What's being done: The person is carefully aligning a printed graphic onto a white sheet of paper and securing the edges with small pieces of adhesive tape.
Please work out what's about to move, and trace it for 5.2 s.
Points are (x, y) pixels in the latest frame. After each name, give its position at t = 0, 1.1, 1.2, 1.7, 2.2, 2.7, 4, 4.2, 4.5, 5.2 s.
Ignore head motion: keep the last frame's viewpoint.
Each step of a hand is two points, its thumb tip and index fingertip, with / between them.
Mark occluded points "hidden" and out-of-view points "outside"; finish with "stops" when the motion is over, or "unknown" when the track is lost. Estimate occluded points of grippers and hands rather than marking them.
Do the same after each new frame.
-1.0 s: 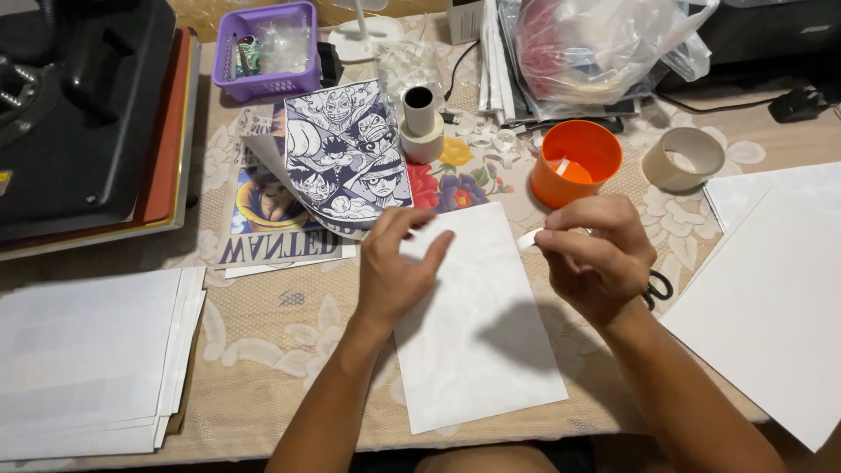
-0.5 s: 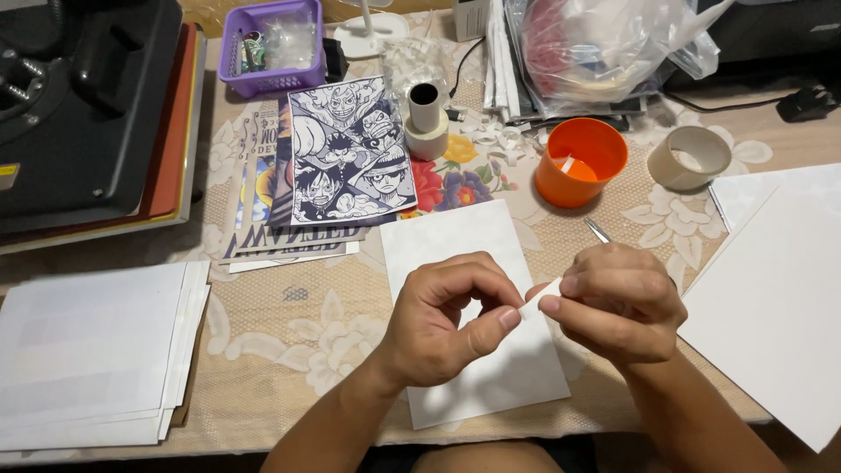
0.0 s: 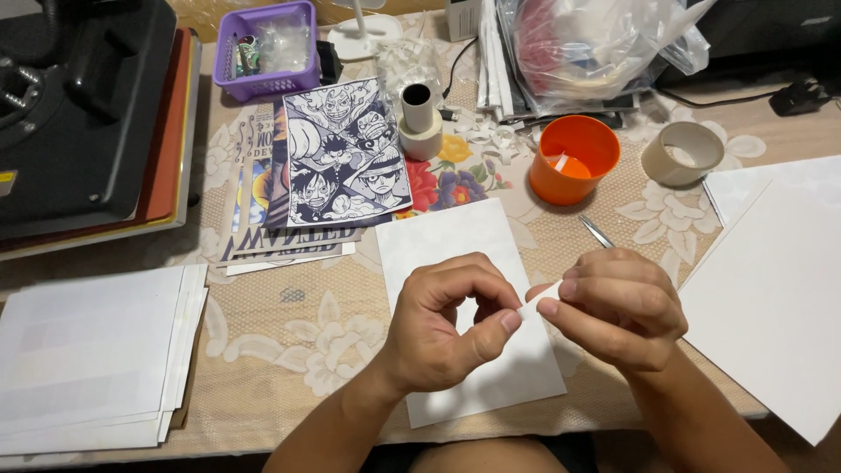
white paper sheet: (469, 313) (469, 313) (469, 313) (474, 309) (476, 317) (483, 306) (493, 318) stops
small piece of white tape: (540, 300) (580, 278) (572, 298) (574, 312) (582, 303) (560, 272) (527, 192) (527, 192) (528, 195) (530, 207)
left hand: (519, 315)/(516, 319) (479, 204)/(476, 202) (474, 163)/(473, 172) (475, 213)/(459, 192) (462, 253)/(441, 220) (479, 218)/(472, 195) (508, 215)/(511, 214) (512, 215)/(511, 215) (515, 214)/(511, 214) (514, 217)/(516, 208)
right hand: (539, 291)/(546, 301) (599, 276)/(585, 274) (585, 290)/(570, 291) (585, 303)/(557, 301) (588, 293)/(553, 295) (567, 261)/(535, 260) (532, 187)/(529, 191) (533, 187)/(525, 189) (529, 187)/(520, 180) (528, 199)/(508, 165)

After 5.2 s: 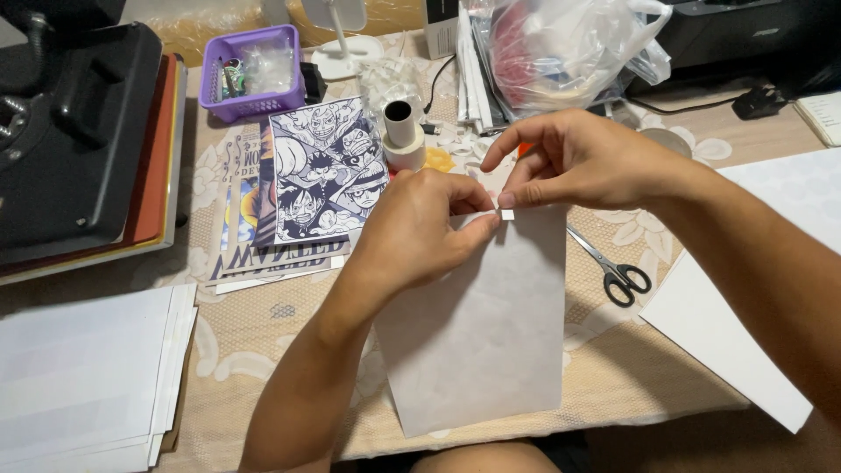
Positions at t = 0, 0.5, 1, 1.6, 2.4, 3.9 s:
white paper sheet: (474, 319) (472, 318) (471, 319) (478, 319) (473, 254) (464, 284)
left hand: (491, 223)/(493, 215) (491, 222)/(495, 215) (475, 222)/(484, 216) (434, 247)/(439, 228) (411, 194)/(413, 180) (300, 321)/(317, 286)
right hand: (505, 206)/(484, 174) (514, 225)/(488, 181) (509, 226)/(491, 186) (513, 232)/(507, 223) (562, 163)/(544, 142) (579, 249)/(554, 219)

